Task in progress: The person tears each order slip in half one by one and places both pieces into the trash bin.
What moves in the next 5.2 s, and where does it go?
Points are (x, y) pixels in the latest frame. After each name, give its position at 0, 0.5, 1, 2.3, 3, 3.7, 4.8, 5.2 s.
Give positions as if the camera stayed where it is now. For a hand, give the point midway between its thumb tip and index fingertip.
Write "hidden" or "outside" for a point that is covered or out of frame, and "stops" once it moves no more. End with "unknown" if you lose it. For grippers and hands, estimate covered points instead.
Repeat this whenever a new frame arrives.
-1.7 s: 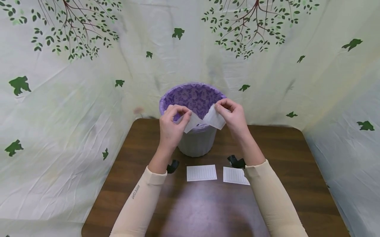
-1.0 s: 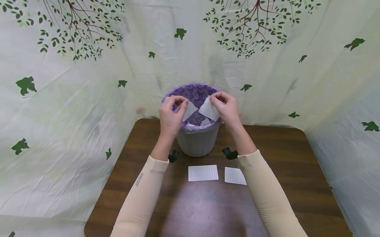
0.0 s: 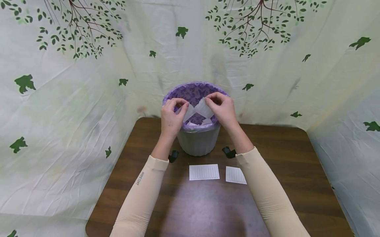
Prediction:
left hand: (182, 103) (182, 103) (182, 105) (185, 123) (187, 134) (185, 144) (195, 156) (196, 159)
right hand: (200, 100) (200, 100) (200, 101) (215, 123) (220, 137) (215, 147) (207, 157) (206, 159)

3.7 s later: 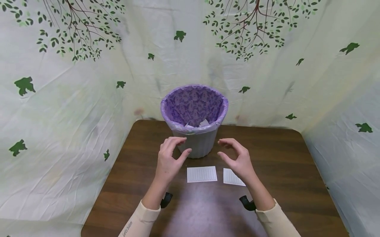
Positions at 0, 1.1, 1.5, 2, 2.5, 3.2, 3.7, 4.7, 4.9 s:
left hand: (184, 145) (193, 157) (194, 160) (194, 162) (193, 164) (194, 169) (194, 171) stops
right hand: (213, 147) (205, 158) (204, 160) (204, 162) (203, 163) (200, 168) (198, 171) stops

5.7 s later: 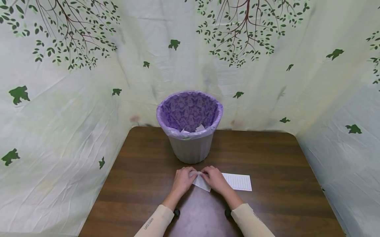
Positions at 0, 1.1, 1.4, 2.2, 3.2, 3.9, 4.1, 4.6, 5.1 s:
white lined order slip: (201, 180) (205, 176) (208, 176) (211, 178) (218, 181) (222, 181) (219, 175) (223, 180) (225, 179)
left hand: (191, 174) (197, 168) (199, 167) (203, 168) (207, 170) (207, 171) (207, 172) (208, 174) (208, 176)
right hand: (195, 174) (200, 168) (202, 168) (205, 170) (209, 171) (212, 170) (212, 170) (214, 169) (215, 169)

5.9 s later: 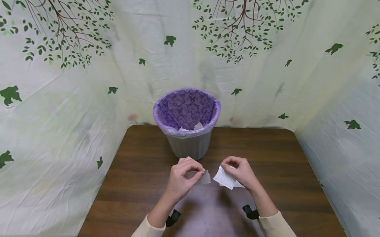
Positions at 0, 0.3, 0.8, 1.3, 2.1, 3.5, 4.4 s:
white lined order slip: (224, 178) (224, 175) (222, 167) (216, 152) (202, 131) (196, 119) hidden
torn half of white order slip: (202, 177) (199, 173) (193, 160) (187, 143) (185, 128) (181, 118) hidden
left hand: (199, 170) (195, 165) (190, 152) (183, 136) (179, 117) (176, 108) (176, 112)
right hand: (216, 166) (218, 163) (214, 155) (208, 141) (195, 118) (192, 107) (197, 111)

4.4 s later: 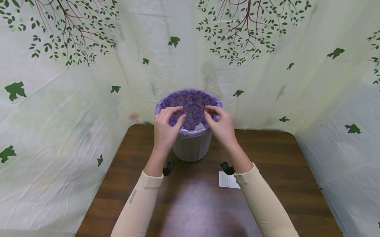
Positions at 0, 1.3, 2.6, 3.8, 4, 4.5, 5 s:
white lined order slip: (230, 180) (230, 180) (230, 180) (230, 180) (230, 180) (238, 178) (239, 177)
left hand: (179, 112) (194, 144) (213, 162) (224, 171) (225, 172) (227, 174) (228, 176)
right hand: (199, 111) (226, 146) (233, 167) (235, 173) (235, 173) (232, 174) (232, 177)

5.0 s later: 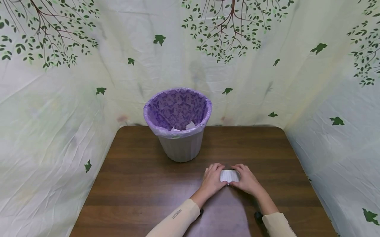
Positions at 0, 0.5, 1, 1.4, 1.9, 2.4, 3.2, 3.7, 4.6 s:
white lined order slip: (229, 176) (230, 175) (231, 176) (231, 176) (231, 177) (230, 176) (228, 176) (225, 175) (216, 175)
left hand: (220, 174) (222, 174) (222, 175) (222, 176) (222, 177) (221, 174) (218, 170) (216, 167) (208, 166)
right hand: (224, 174) (225, 174) (225, 175) (224, 176) (223, 177) (225, 172) (223, 169) (220, 168) (212, 166)

